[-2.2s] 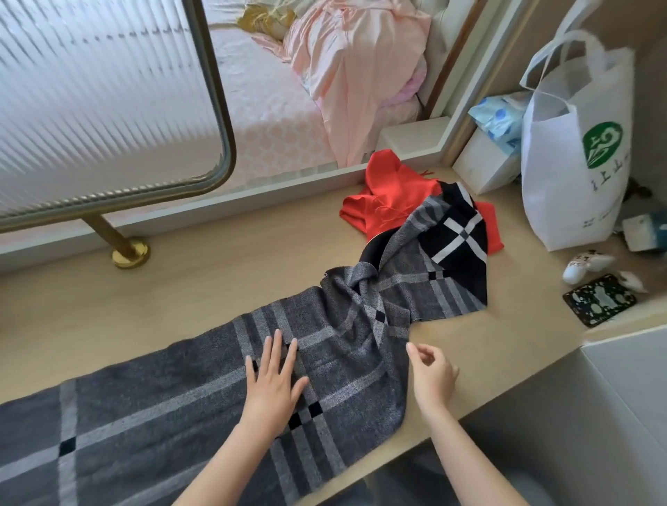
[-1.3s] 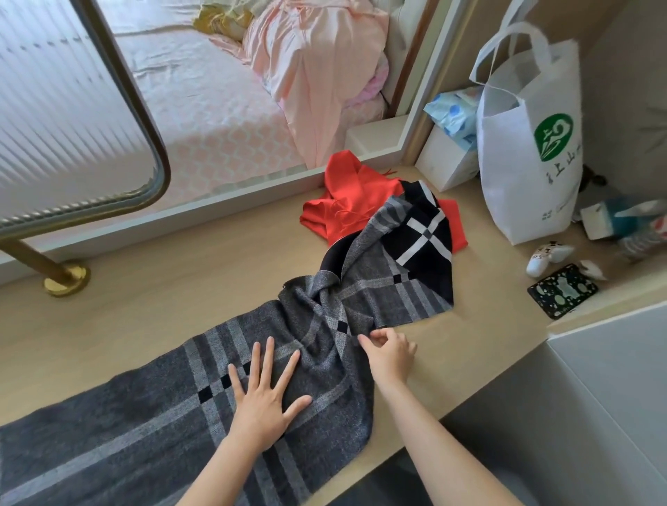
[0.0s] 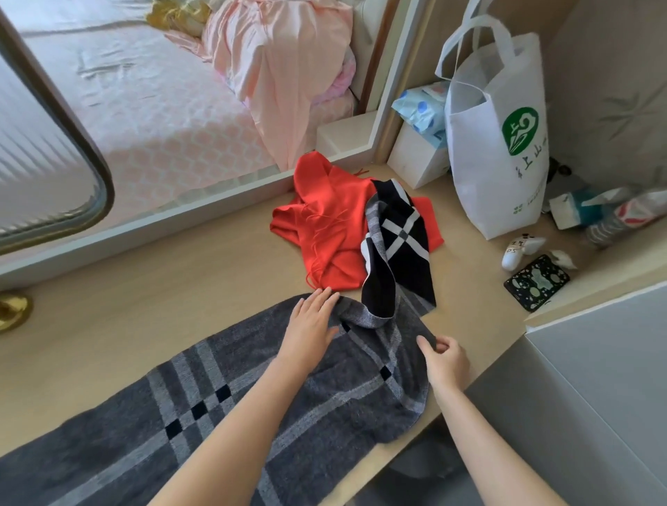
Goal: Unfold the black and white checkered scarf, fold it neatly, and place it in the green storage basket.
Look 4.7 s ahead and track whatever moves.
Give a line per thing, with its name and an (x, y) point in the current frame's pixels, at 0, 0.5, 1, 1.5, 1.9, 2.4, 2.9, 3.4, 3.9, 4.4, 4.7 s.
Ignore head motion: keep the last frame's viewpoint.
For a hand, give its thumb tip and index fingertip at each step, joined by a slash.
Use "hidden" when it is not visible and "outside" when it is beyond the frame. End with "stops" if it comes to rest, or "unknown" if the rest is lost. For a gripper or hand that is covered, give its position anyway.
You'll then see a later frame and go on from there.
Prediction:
black and white checkered scarf: (287, 391) (322, 364) (332, 357) (336, 364) (335, 354) (320, 369) (314, 378) (324, 375) (309, 385) (306, 396) (308, 399)
left hand: (338, 319)/(336, 282) (344, 269)/(344, 270) (357, 269)/(352, 255) (379, 310)/(380, 291) (370, 265)/(374, 260) (352, 292)/(354, 287) (337, 299)/(345, 294) (361, 285)/(352, 273) (298, 296)/(297, 292) (339, 320)/(331, 320) (330, 325)/(327, 325)
right hand: (422, 333)/(433, 340) (470, 334)/(472, 339) (454, 346)/(464, 341) (438, 287)/(448, 289) (434, 265)/(433, 262) (409, 326)/(418, 315) (366, 286)/(370, 284) (392, 314)/(386, 310) (404, 333)/(396, 327) (370, 352)/(360, 348) (376, 311)/(364, 298)

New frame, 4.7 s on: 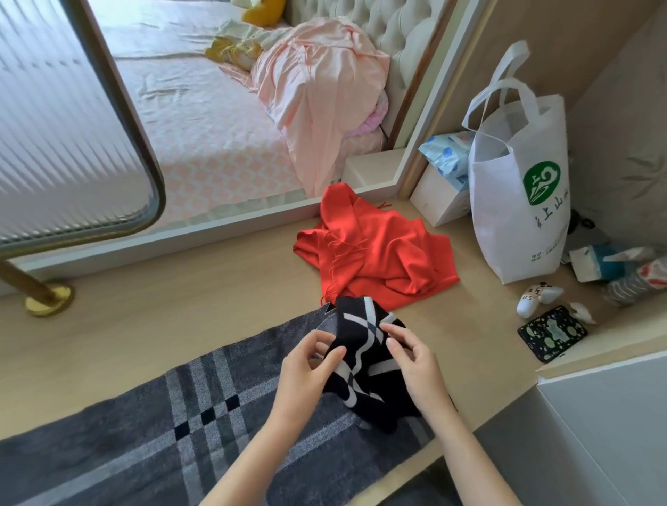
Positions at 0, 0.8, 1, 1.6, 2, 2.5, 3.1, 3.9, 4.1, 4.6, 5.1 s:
black and white checkered scarf: (313, 417) (177, 472) (167, 480) outside outside outside hidden outside outside outside outside
left hand: (341, 348)/(339, 348) (155, 483)/(164, 457) (163, 491)/(171, 469) outside outside outside unknown
right hand: (386, 341)/(377, 326) (239, 409)/(222, 388) (225, 385)/(218, 364) (167, 368)/(169, 365) (9, 423)/outside outside unknown

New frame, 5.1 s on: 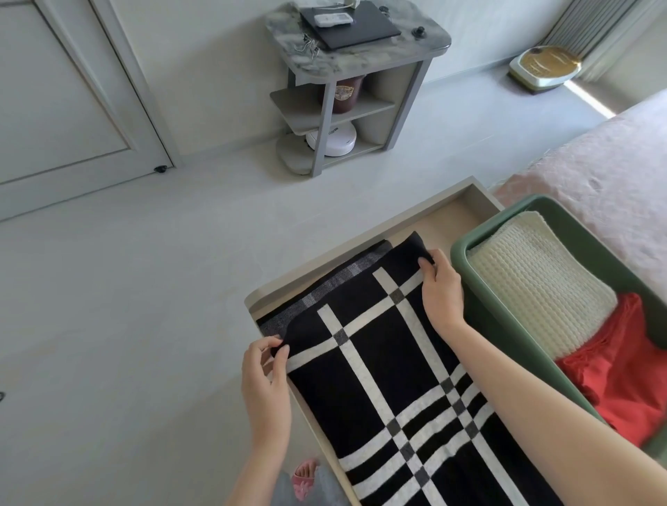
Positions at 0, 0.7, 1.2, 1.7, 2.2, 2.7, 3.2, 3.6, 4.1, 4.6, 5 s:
black and white checkered scarf: (406, 396) (391, 372) (392, 375) (442, 437) outside outside outside outside outside outside outside
left hand: (285, 348)/(285, 343) (267, 327)/(271, 316) (320, 341)/(320, 318) (368, 402)/(350, 365) outside/(436, 490) outside outside outside outside outside outside
right hand: (424, 259)/(420, 254) (399, 246)/(403, 248) (383, 284)/(391, 261) (392, 399)/(416, 348) outside/(516, 484) outside (583, 471)/(581, 458) (584, 470)/(590, 471) outside/(609, 493) outside outside

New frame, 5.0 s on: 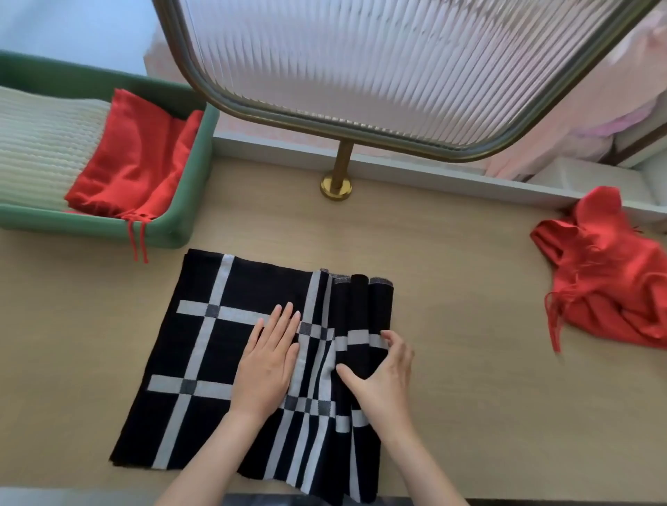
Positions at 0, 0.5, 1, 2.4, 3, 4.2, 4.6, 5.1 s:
black and white checkered scarf: (276, 376) (323, 375) (324, 375) (325, 371) (331, 371) stops
left hand: (292, 341)/(291, 314) (293, 342)/(292, 313) (293, 340)/(292, 313) (298, 309)/(300, 282) (306, 311)/(300, 280) (333, 398)/(333, 418) (332, 392)/(335, 403) (335, 394)/(340, 402)
right hand: (341, 362)/(381, 330) (527, 372)/(520, 362) (389, 349)/(398, 331) (389, 269)/(390, 277) (417, 299)/(418, 290) (390, 447)/(397, 414) (400, 455)/(370, 429) (385, 475)/(392, 473)

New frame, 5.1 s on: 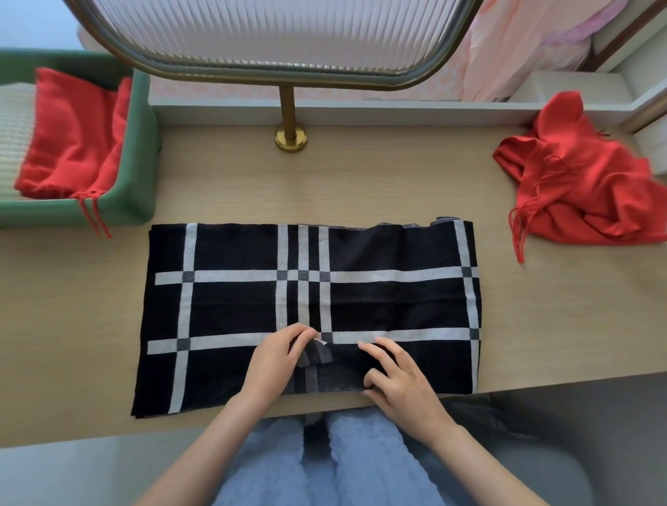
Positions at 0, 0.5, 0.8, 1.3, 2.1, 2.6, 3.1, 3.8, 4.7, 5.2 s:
black and white checkered scarf: (308, 311) (309, 312) (306, 313) (306, 313) (313, 315) (318, 317) (324, 316) (349, 315) (363, 318) (372, 313)
left hand: (310, 329)/(318, 336) (264, 312)/(264, 286) (276, 320)/(270, 288) (315, 321)/(314, 289) (375, 293)/(374, 267) (374, 292)/(376, 266) (374, 293)/(375, 267) (373, 294)/(375, 267) (374, 294)/(375, 267) (382, 299)/(380, 269)
right hand: (365, 389)/(371, 386) (396, 384)/(395, 386) (408, 400)/(408, 397) (388, 360)/(390, 326) (484, 289)/(485, 290) (420, 321)/(406, 304) (491, 296)/(499, 287) (513, 299)/(519, 292) (538, 296)/(543, 296) (539, 278)/(549, 265)

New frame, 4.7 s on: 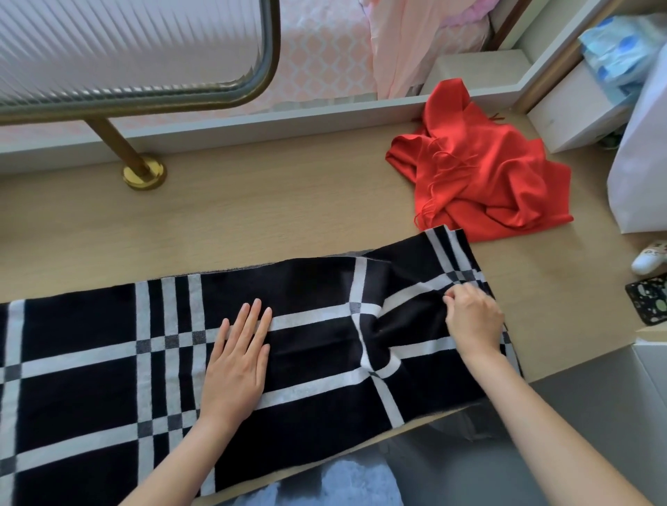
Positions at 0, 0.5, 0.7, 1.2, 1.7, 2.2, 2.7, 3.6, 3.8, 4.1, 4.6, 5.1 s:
black and white checkered scarf: (261, 370) (266, 364) (269, 365) (260, 370) (272, 366) (285, 356) (293, 357) (319, 350) (320, 347) (328, 345) (328, 348) (335, 348)
left hand: (262, 344)/(262, 310) (272, 348)/(269, 312) (272, 348)/(268, 312) (272, 347)/(267, 311) (272, 348)/(268, 312) (346, 356)/(343, 323) (346, 359)/(344, 322) (387, 342)/(381, 308) (387, 343)/(381, 308) (388, 343)/(382, 308) (387, 344)/(382, 308) (392, 339)/(383, 306)
right hand: (449, 307)/(452, 307) (445, 289)/(451, 273) (396, 272)/(395, 254) (393, 238)/(395, 239) (410, 286)/(408, 276) (445, 398)/(445, 385) (483, 403)/(480, 404) (511, 317)/(518, 319) (555, 304)/(550, 307) (533, 336)/(536, 335) (557, 381)/(560, 381) (539, 319)/(540, 315)

